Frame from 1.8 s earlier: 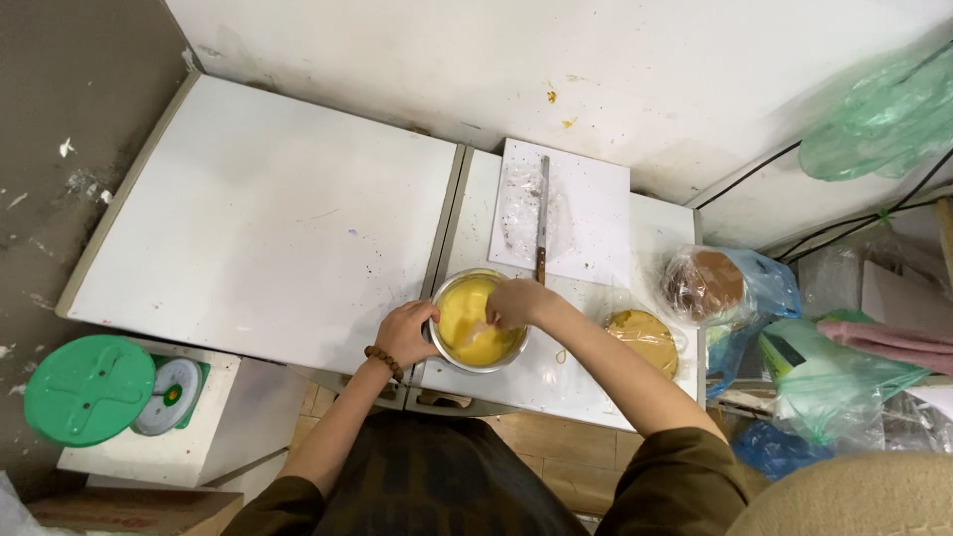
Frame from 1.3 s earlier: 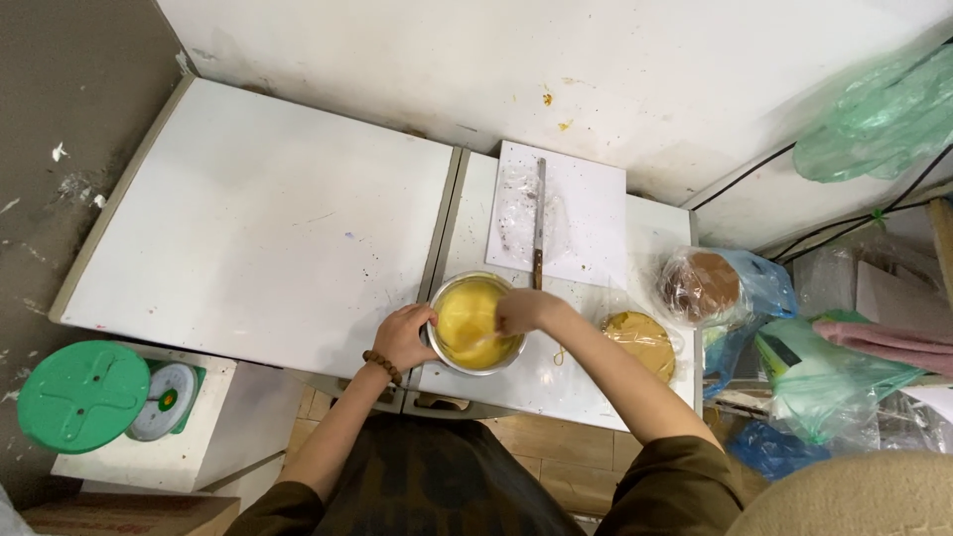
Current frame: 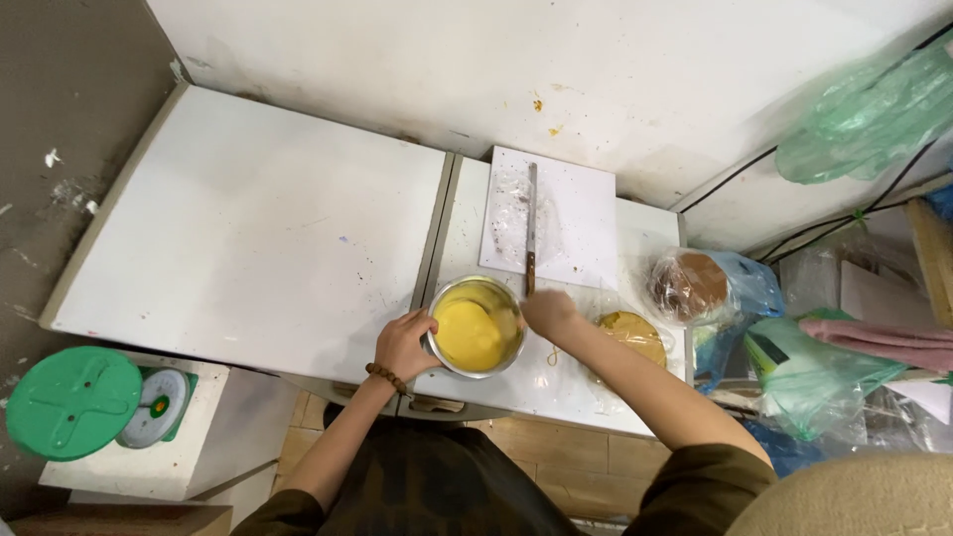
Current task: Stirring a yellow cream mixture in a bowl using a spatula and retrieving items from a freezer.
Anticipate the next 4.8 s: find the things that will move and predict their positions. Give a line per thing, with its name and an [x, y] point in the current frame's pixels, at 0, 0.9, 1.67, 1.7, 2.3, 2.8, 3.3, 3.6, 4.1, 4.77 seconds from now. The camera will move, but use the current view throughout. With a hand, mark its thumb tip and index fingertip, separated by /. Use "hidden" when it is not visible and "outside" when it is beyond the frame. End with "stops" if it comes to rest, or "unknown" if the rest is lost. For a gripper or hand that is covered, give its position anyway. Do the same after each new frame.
metal mixing bowl: [475, 326] [488, 299] [499, 287] stops
pink-handled spatula: [509, 316] [545, 363] [572, 382] [576, 376] [565, 299] [533, 323] hidden hidden hidden hidden
chest freezer lid: [256, 235] [256, 235] [256, 235] [255, 235] [205, 136] [275, 54] stops
white and yellow piping bags: hidden hidden hidden hidden [240, 238] [240, 238] [240, 238] [255, 242] [219, 218] [192, 202]
left hand: [445, 361]/[432, 333] [466, 344]/[449, 317] [404, 389]/[388, 377] [392, 403]/[377, 394] [439, 223]/[397, 205] [305, 293]/[282, 247] [297, 322]/[266, 301] [290, 303]/[270, 295] [297, 313]/[273, 307] [279, 318]/[275, 323]
right hand: [538, 314]/[539, 317] [586, 410]/[569, 382] [597, 424]/[591, 409] [600, 423]/[594, 408] [597, 342]/[599, 316] [476, 291]/[480, 262] [302, 288]/[299, 275] [327, 284]/[315, 259] [252, 241]/[252, 224] [336, 325]/[332, 307]

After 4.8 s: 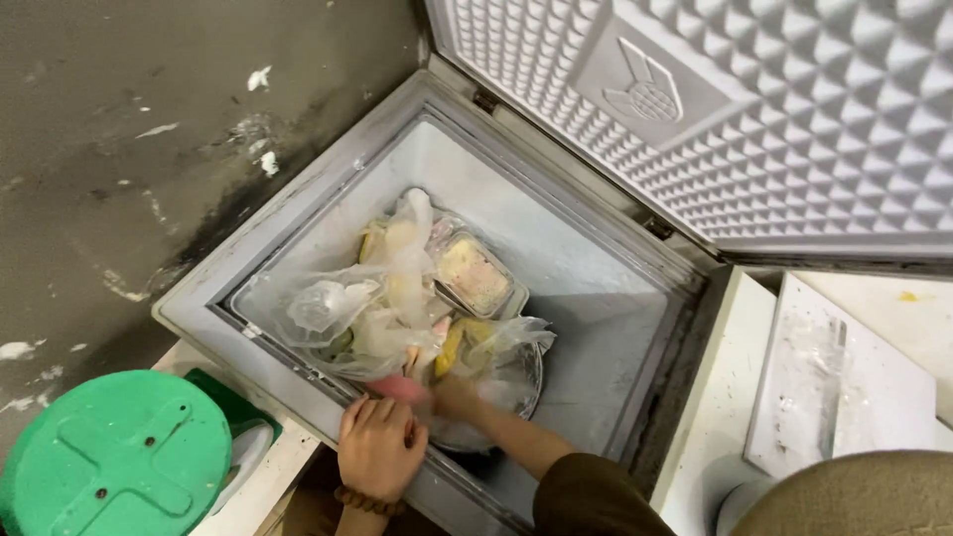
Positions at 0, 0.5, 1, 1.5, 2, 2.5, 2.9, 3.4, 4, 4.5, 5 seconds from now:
pink piping bag: [399, 389] [388, 304] [425, 292] stops
white cream scoop: hidden hidden hidden hidden hidden hidden hidden hidden [518, 379] [878, 486] outside
left hand: [413, 425]/[405, 430] [415, 425]/[408, 430] [414, 427]/[405, 442] [419, 429]/[410, 445] [425, 397]/[415, 412] [434, 389]/[426, 396] [432, 384]/[425, 391] [437, 381]/[430, 390] [421, 395]/[412, 402] [471, 441]/[456, 432] [740, 481]/[732, 498]
right hand: [434, 406]/[438, 380] [412, 289]/[403, 274] [485, 344]/[496, 333] [426, 323]/[400, 290] [504, 405]/[504, 403] [491, 384]/[493, 385] [511, 377]/[510, 379] [486, 402]/[479, 394] [518, 393]/[510, 394] outside outside

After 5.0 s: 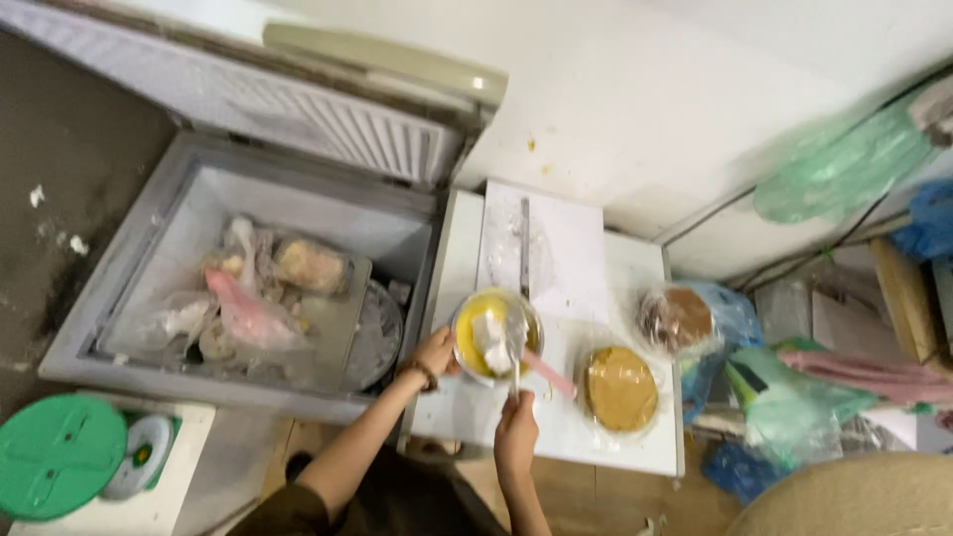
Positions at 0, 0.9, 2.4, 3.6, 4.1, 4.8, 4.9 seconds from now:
metal mixing bowl: [496, 335] [504, 316] [504, 316] [504, 316] [504, 316] [486, 321] [487, 315]
pink-handled spatula: [539, 368] [539, 368] [539, 368] [539, 368] [539, 368] [496, 309] [507, 295]
left hand: [453, 325]/[454, 336] [232, 456]/[241, 464] [431, 438]/[438, 446] outside outside/[651, 518] [471, 367]/[451, 329] [471, 364]/[451, 325]
right hand: [506, 392]/[508, 391] [376, 319]/[376, 325] outside outside outside [523, 325]/[527, 315] [549, 318]/[540, 311]

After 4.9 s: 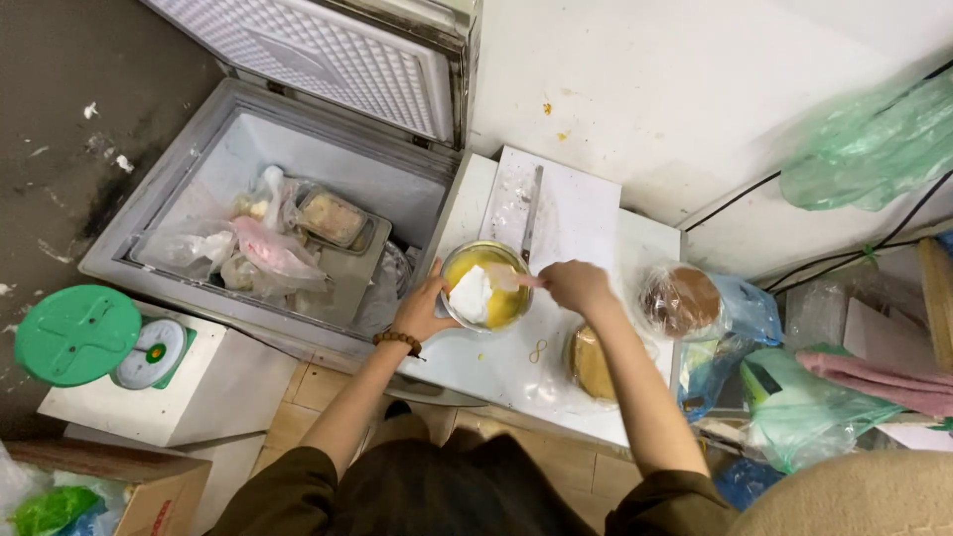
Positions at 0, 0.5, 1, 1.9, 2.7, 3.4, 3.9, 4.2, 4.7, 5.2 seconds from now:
metal mixing bowl: [485, 286] [485, 291] [484, 297] [484, 304] [482, 309] [479, 311] [483, 305] stops
pink-handled spatula: [518, 280] [502, 305] [500, 305] [490, 298] [491, 317] [494, 320] [497, 298] [503, 303] [499, 316] [500, 319]
left hand: [463, 328]/[450, 289] [465, 330]/[448, 301] [463, 333]/[445, 311] stops
right hand: [547, 299]/[541, 292] [526, 316]/[519, 314] [521, 320]/[516, 325] [517, 312]/[513, 315] [517, 325]/[522, 333] [515, 319]/[532, 316] [520, 301]/[527, 306] stops

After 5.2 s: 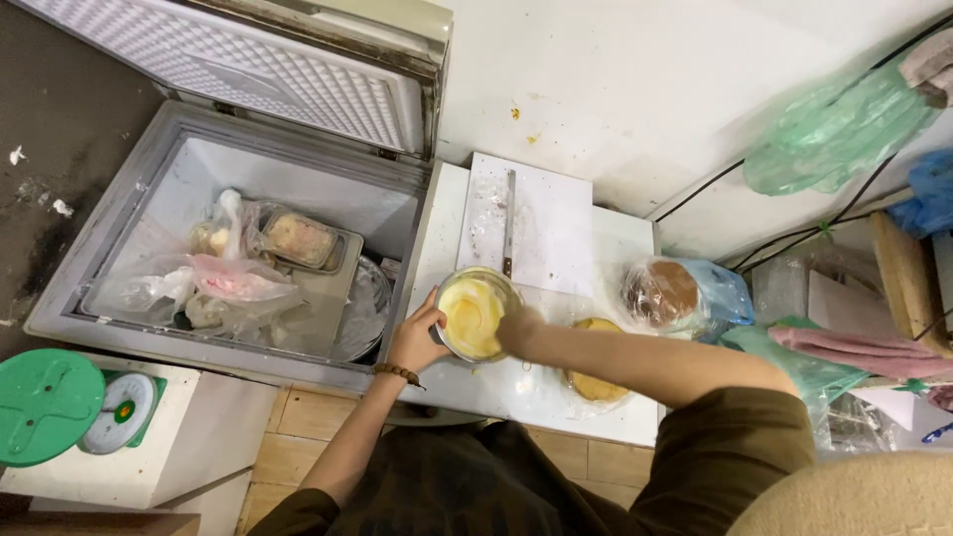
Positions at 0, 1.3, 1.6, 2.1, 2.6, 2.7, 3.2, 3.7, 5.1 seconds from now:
metal mixing bowl: [478, 314] [495, 321] [494, 320] [497, 326] [490, 316] [490, 318] [485, 319] [481, 326] [478, 315]
pink-handled spatula: [491, 322] [531, 299] [495, 365] [533, 317] [511, 323] [518, 331] [520, 320] [512, 320] [514, 298]
left hand: [457, 349]/[440, 329] [466, 344]/[462, 325] [470, 354]/[467, 342] [467, 349]/[464, 333] [465, 346]/[461, 327] [462, 345]/[458, 324] [450, 339]/[453, 316] [445, 347]/[448, 321] [445, 339]/[444, 322]
right hand: [517, 300]/[521, 302] [557, 307]/[559, 312] [498, 361]/[513, 379] [559, 336]/[558, 342] [534, 336]/[536, 344] [542, 342]/[543, 350] [545, 336]/[542, 344] [531, 334]/[531, 337] [543, 312]/[541, 313]

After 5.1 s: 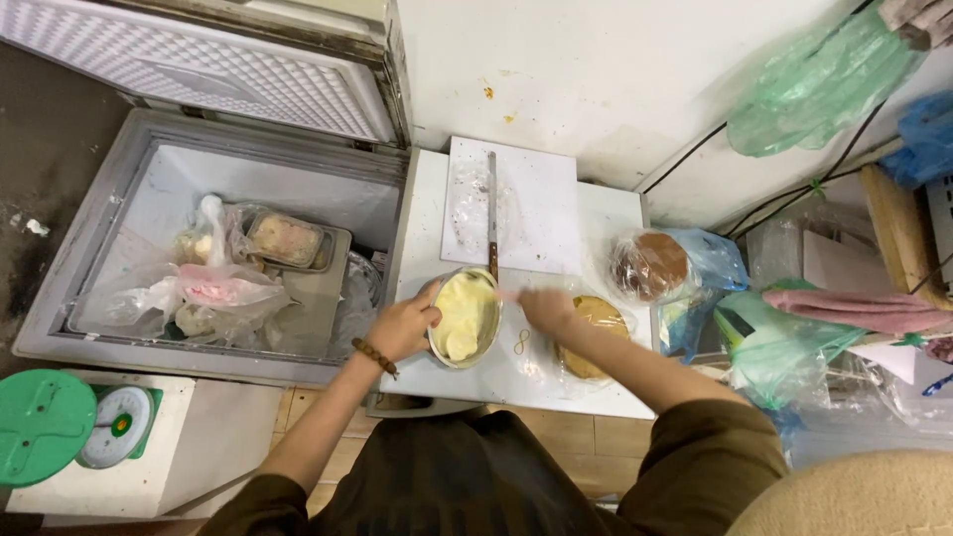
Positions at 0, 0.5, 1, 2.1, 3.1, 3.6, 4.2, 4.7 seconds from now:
pink-handled spatula: [500, 295] [497, 319] [496, 313] [469, 337] [475, 352] [475, 378] [479, 282] [479, 336]
right hand: [530, 307]/[529, 309] [523, 339]/[526, 342] [515, 329]/[515, 333] [482, 343]/[489, 349] [495, 348]/[497, 358] [490, 375]/[497, 385] [515, 298]/[494, 284] [497, 344]/[487, 346]

